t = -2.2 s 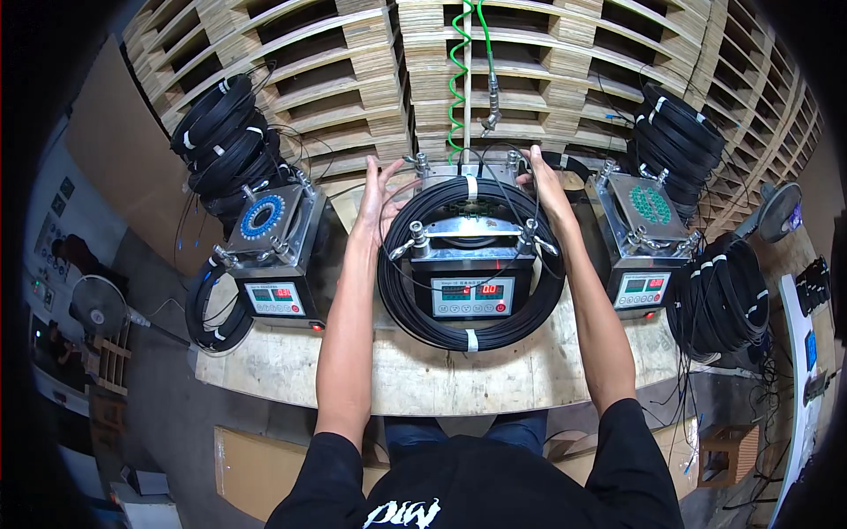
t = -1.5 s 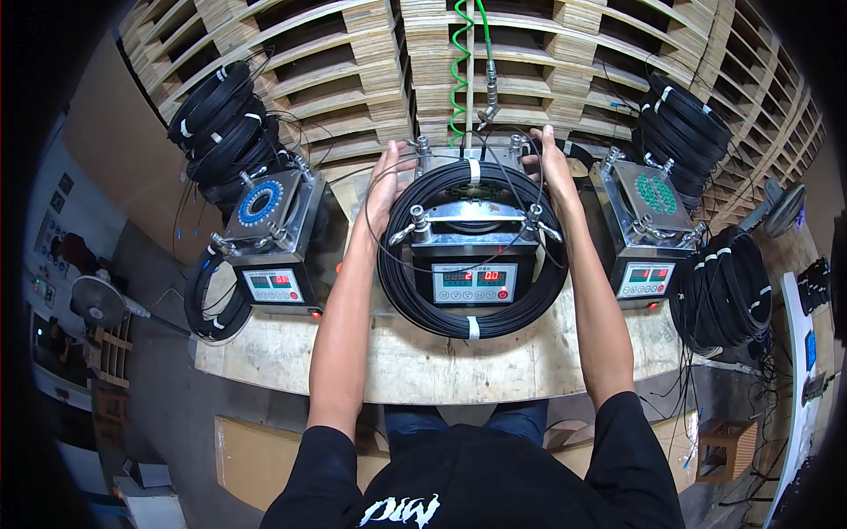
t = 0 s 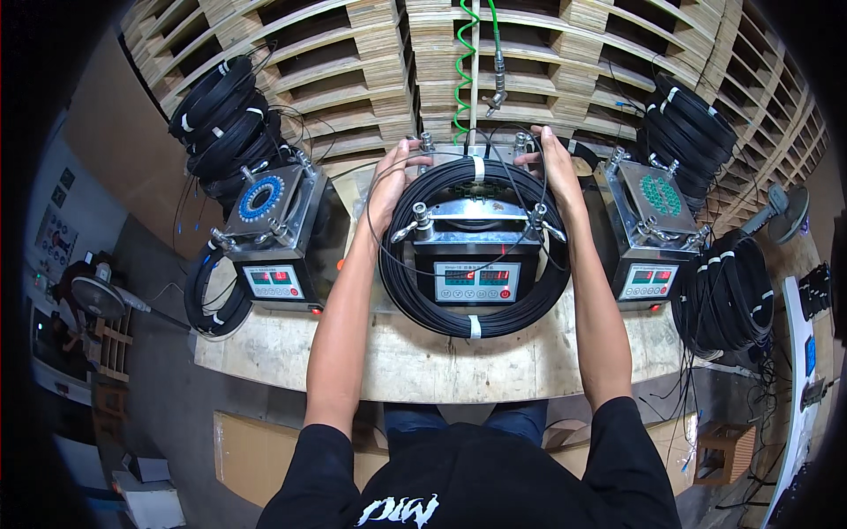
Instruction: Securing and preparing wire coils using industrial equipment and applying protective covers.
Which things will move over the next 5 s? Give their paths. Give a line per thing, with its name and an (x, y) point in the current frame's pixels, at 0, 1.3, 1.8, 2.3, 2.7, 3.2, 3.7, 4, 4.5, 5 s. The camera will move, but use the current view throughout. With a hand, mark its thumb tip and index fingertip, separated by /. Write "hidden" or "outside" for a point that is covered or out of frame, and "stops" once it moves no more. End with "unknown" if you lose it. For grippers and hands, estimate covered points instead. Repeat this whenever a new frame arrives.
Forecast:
left hand: (404, 141)/(419, 142) (401, 136)/(402, 130) (395, 137)/(400, 131) (383, 138)/(386, 137) (370, 136)/(402, 132) (359, 142)/(383, 137) (370, 143)/(382, 144) (378, 137)/(395, 137) (376, 142)/(379, 144) (388, 139)/(390, 137)
right hand: (547, 126)/(531, 129) (555, 129)/(540, 136) (557, 129)/(539, 137) (551, 130)/(533, 137) (569, 128)/(545, 135) (567, 128)/(542, 138) (562, 129)/(543, 137) (563, 130)/(547, 137) (551, 129)/(539, 135) (544, 131)/(538, 128)

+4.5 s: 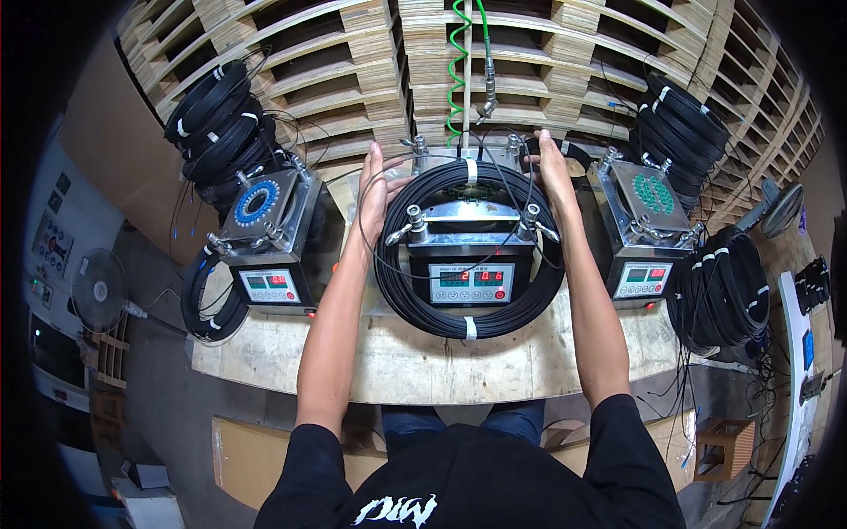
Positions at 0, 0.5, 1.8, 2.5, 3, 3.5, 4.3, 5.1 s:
left hand: (373, 145)/(375, 147) (385, 142)/(386, 140) (402, 146)/(395, 135) (399, 145)/(394, 135) (391, 147)/(392, 142) (392, 147)/(397, 142) (389, 146)/(387, 138) (392, 146)/(384, 139)

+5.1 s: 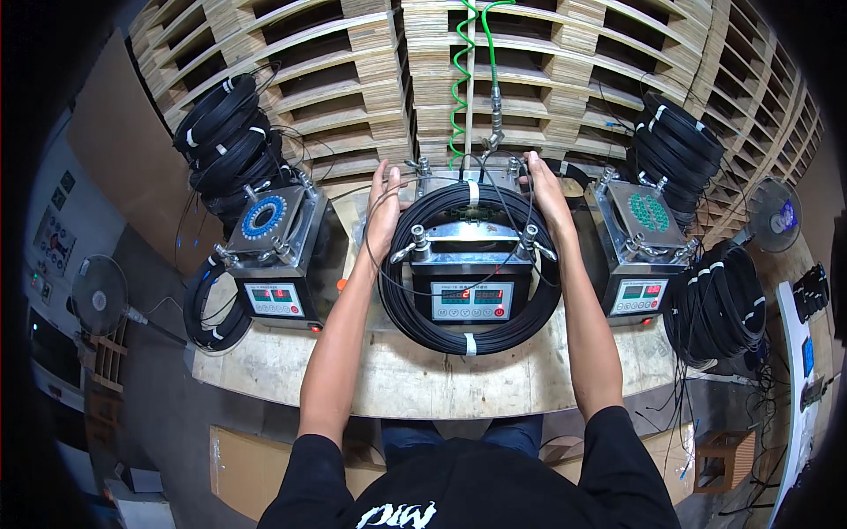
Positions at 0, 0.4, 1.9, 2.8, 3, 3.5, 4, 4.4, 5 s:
left hand: (395, 168)/(387, 160) (401, 168)/(401, 157) (405, 170)/(405, 163) (398, 170)/(397, 166) (401, 172)/(393, 160) (400, 169)/(390, 161) (407, 171)/(395, 156) (405, 172)/(399, 162) (401, 170)/(397, 164)
right hand: (532, 154)/(521, 156) (529, 154)/(529, 158) (534, 161)/(534, 160) (525, 162)/(527, 153) (529, 158)/(527, 154) (525, 162)/(526, 150) (528, 160)/(531, 151) (528, 160)/(529, 153) (518, 166)/(520, 156)

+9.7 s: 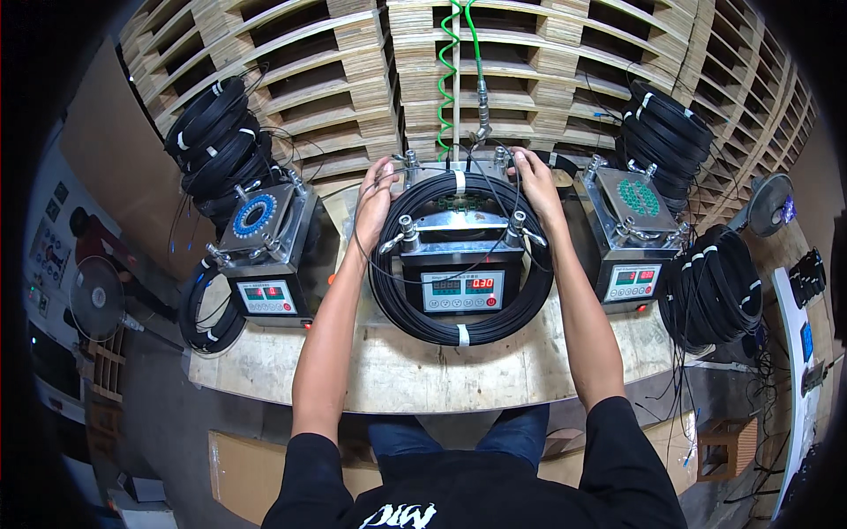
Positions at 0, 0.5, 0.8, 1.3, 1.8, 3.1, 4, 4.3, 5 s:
steel clamp lever: hidden (511, 154) (514, 155) (504, 158) (494, 156) hidden hidden hidden hidden
left hand: (389, 165)/(392, 160) (394, 168)/(399, 162) (391, 169)/(398, 164) (390, 174)/(394, 165) (386, 178)/(380, 162) (399, 181)/(389, 165) (395, 150)/(401, 149) (398, 156)/(398, 157) (401, 160)/(403, 153)
right hand: (518, 152)/(510, 150) (502, 137)/(516, 156) (506, 146)/(507, 153) (513, 149)/(510, 144) (494, 134)/(496, 154) (494, 131)/(480, 156) (521, 175)/(515, 176) stops

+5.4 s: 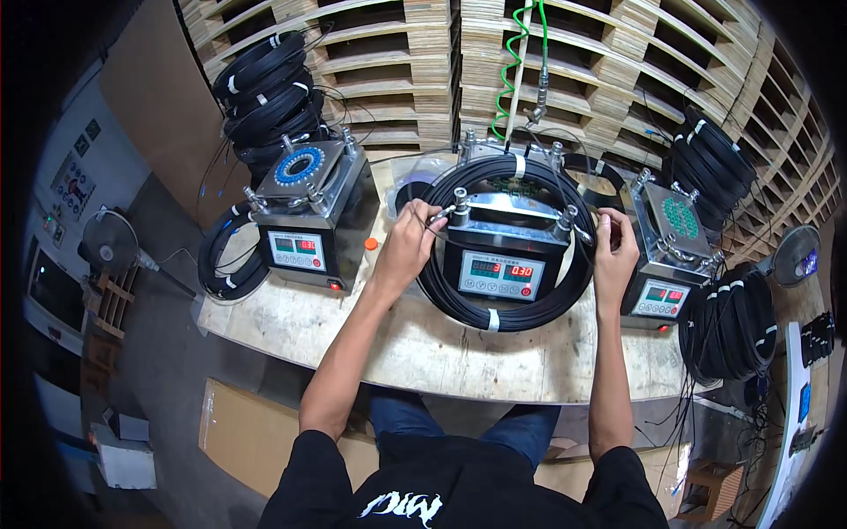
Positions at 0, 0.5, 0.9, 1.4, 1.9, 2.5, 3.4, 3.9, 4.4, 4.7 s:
steel clamp lever: (441, 216) (447, 218) (448, 217) (480, 216) stops
steel clamp lever: (582, 235) (581, 236) (579, 234) (579, 232) (579, 233) (579, 234) (584, 237) (579, 233) (545, 223) (548, 221)
left hand: (446, 222)/(436, 215) (447, 206)/(440, 204) (451, 215)/(440, 212) (497, 214)/(485, 214) (456, 217)/(432, 184) (467, 218)/(441, 177) (465, 216)/(442, 178) (464, 217)/(441, 178) (464, 216)/(443, 178) (426, 199)/(431, 184)
right hand: (606, 219)/(604, 214) (578, 245)/(590, 231) (582, 231)/(588, 238) (582, 229)/(590, 239) (583, 235)/(587, 239) (577, 237)/(589, 242) (582, 240)/(591, 229) (577, 241)/(584, 238) (538, 229)/(542, 221) (567, 278)/(558, 266)

